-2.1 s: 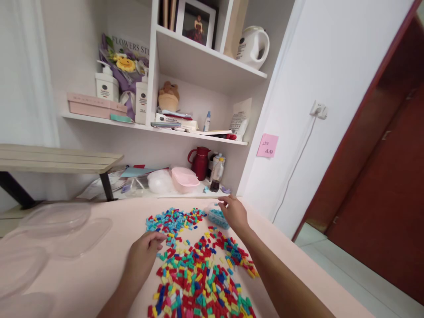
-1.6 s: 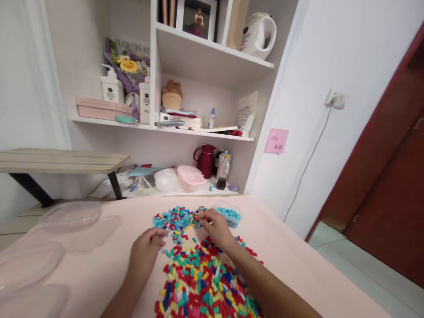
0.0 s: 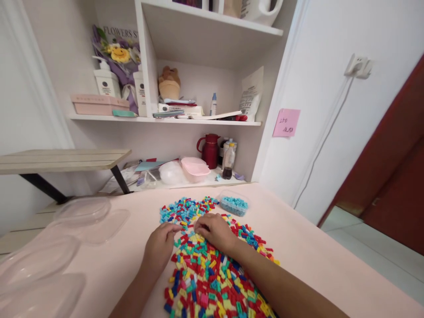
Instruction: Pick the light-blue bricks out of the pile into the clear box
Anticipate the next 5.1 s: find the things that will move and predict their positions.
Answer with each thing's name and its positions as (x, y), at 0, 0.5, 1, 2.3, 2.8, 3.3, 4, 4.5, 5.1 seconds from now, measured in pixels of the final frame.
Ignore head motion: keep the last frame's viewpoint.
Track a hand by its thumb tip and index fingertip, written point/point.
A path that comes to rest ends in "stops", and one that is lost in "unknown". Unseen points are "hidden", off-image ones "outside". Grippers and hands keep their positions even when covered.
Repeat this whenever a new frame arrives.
light-blue brick: (195, 232) (195, 231) (221, 199) hidden hidden hidden hidden hidden hidden
left hand: (172, 232)/(183, 231) (172, 232)/(183, 231) (171, 232)/(180, 231) (176, 234)/(187, 229) (174, 234)/(184, 230) (163, 234)/(170, 232) (172, 232)/(182, 231) stops
right hand: (198, 230)/(194, 233) (198, 233)/(195, 232) (223, 200)/(221, 200) (197, 235)/(189, 232) (199, 236)/(198, 233) (200, 234)/(197, 234) (200, 231)/(198, 233) (201, 228)/(199, 229) (239, 194)/(236, 189)

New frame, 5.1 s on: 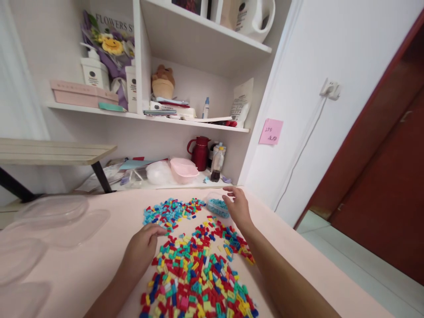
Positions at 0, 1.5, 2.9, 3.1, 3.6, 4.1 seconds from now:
right hand: (225, 196)/(223, 191) (189, 221)/(190, 221) (231, 194)/(228, 190) (228, 195)/(223, 192) (182, 237)/(171, 230) (186, 231)/(176, 226)

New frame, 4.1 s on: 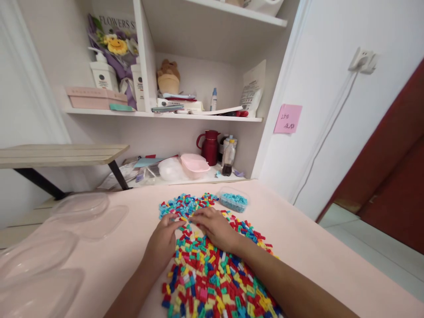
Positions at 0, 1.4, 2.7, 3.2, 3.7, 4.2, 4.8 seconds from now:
light-blue brick: hidden (196, 223) (230, 189) hidden hidden hidden hidden
left hand: (172, 231)/(187, 224) (173, 235)/(190, 229) (171, 232)/(185, 229) (167, 226)/(177, 226) (164, 228)/(173, 225) stops
right hand: (201, 225)/(190, 220) (202, 222)/(194, 220) (232, 189)/(232, 190) (232, 195)/(225, 192) (214, 217)/(206, 220) (212, 219)/(210, 222) (215, 205)/(211, 205)

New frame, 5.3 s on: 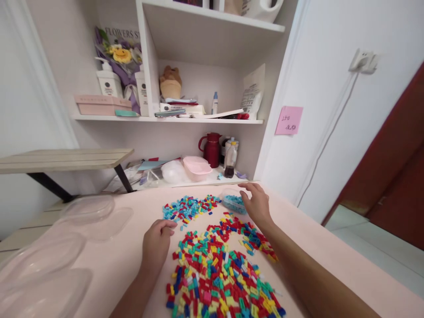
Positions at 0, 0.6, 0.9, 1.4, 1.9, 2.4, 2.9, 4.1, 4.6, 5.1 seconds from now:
light-blue brick: hidden hidden hidden hidden (198, 225) (201, 226) (206, 218) hidden hidden hidden
light-blue brick: hidden hidden hidden hidden hidden hidden hidden hidden (201, 228) (219, 199)
left hand: (166, 229)/(176, 227) (171, 232)/(184, 227) (175, 234)/(190, 227) (169, 230)/(181, 232) (177, 237)/(195, 231) (177, 236)/(193, 230) (178, 233)/(191, 230) stops
right hand: (243, 192)/(239, 187) (201, 230)/(190, 226) (201, 230)/(188, 226) (203, 226)/(194, 226) (202, 225)/(195, 219) (204, 227)/(201, 225) (208, 218)/(207, 219) (202, 228)/(194, 227) (203, 229)/(198, 229) (222, 201)/(221, 201)

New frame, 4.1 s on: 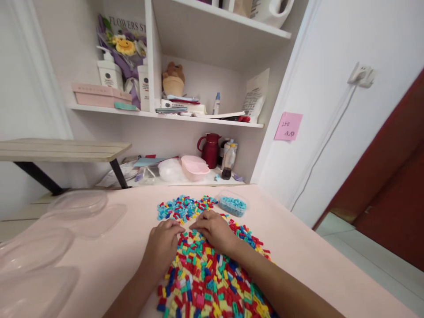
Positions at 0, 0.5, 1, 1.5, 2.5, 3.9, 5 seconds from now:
light-blue brick: hidden (196, 229) (216, 200) (227, 194) hidden hidden hidden
left hand: (173, 234)/(186, 233) (173, 233)/(186, 232) (173, 232)/(185, 233) (173, 232)/(185, 232) (170, 234)/(183, 222) (172, 231)/(184, 228) (170, 229)/(181, 225)
right hand: (197, 228)/(189, 227) (198, 229)/(193, 229) (220, 202)/(218, 202) (231, 196)/(225, 194) (202, 223)/(192, 215) (210, 209)/(206, 211) (213, 219)/(205, 219)

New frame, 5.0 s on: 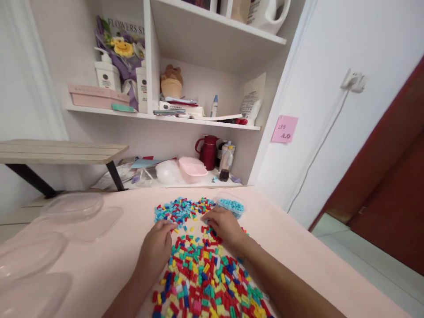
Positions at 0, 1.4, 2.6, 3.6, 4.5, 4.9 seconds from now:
left hand: (167, 233)/(179, 228) (165, 230)/(175, 227) (167, 242)/(186, 228) (165, 232)/(177, 235) (164, 234)/(175, 231) (166, 238)/(180, 234)
right hand: (211, 222)/(202, 222) (220, 205)/(212, 204) (197, 228)/(190, 223) (203, 223)/(198, 225) (207, 218)/(199, 215) (195, 236)/(189, 239)

